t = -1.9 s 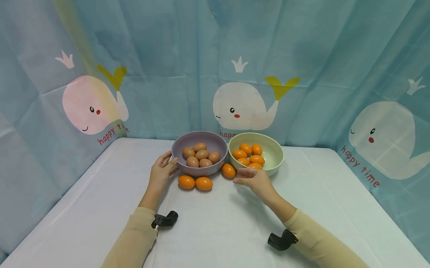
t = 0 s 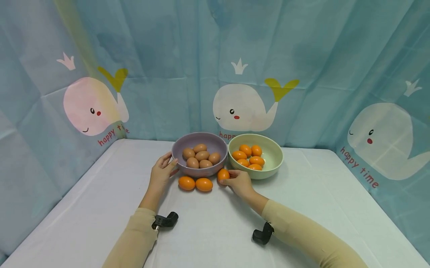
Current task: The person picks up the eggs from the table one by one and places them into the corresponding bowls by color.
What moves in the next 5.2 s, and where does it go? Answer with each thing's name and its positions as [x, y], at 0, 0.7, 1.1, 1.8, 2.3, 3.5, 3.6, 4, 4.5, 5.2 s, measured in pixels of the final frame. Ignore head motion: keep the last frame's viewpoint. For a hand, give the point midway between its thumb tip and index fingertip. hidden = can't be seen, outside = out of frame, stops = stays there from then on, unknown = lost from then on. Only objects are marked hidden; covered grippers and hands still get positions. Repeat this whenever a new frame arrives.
orange egg: [223, 176] [231, 173] [239, 163] [248, 152] [248, 155] [249, 158] [249, 158] [251, 158] stops
right hand: [220, 178] [227, 173] [237, 162] [245, 151] [246, 154] [248, 158] [248, 155] [239, 152] [221, 166] [206, 182]

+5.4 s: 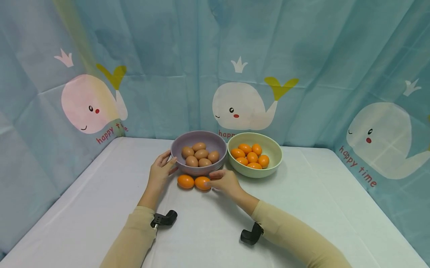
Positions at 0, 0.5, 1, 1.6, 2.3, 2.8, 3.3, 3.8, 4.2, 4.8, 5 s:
orange egg: [203, 183] [202, 183] [213, 181] [231, 162] [241, 150] [238, 151] [238, 154] [238, 157] stops
right hand: [202, 181] [200, 182] [210, 180] [230, 159] [239, 149] [237, 150] [235, 154] [236, 157] [233, 149] [214, 168] [209, 174]

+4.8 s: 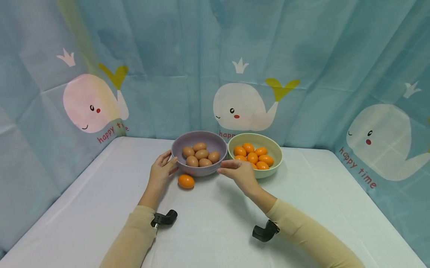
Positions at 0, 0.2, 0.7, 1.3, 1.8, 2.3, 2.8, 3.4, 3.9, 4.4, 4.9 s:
orange egg: [186, 181] [186, 181] [186, 181] [186, 181] [183, 184] [183, 187] [211, 179] [234, 155] [238, 149] stops
right hand: [215, 168] [209, 174] [194, 182] [185, 185] [181, 185] [180, 187] [207, 178] [233, 155] [236, 149] [233, 149] [232, 149]

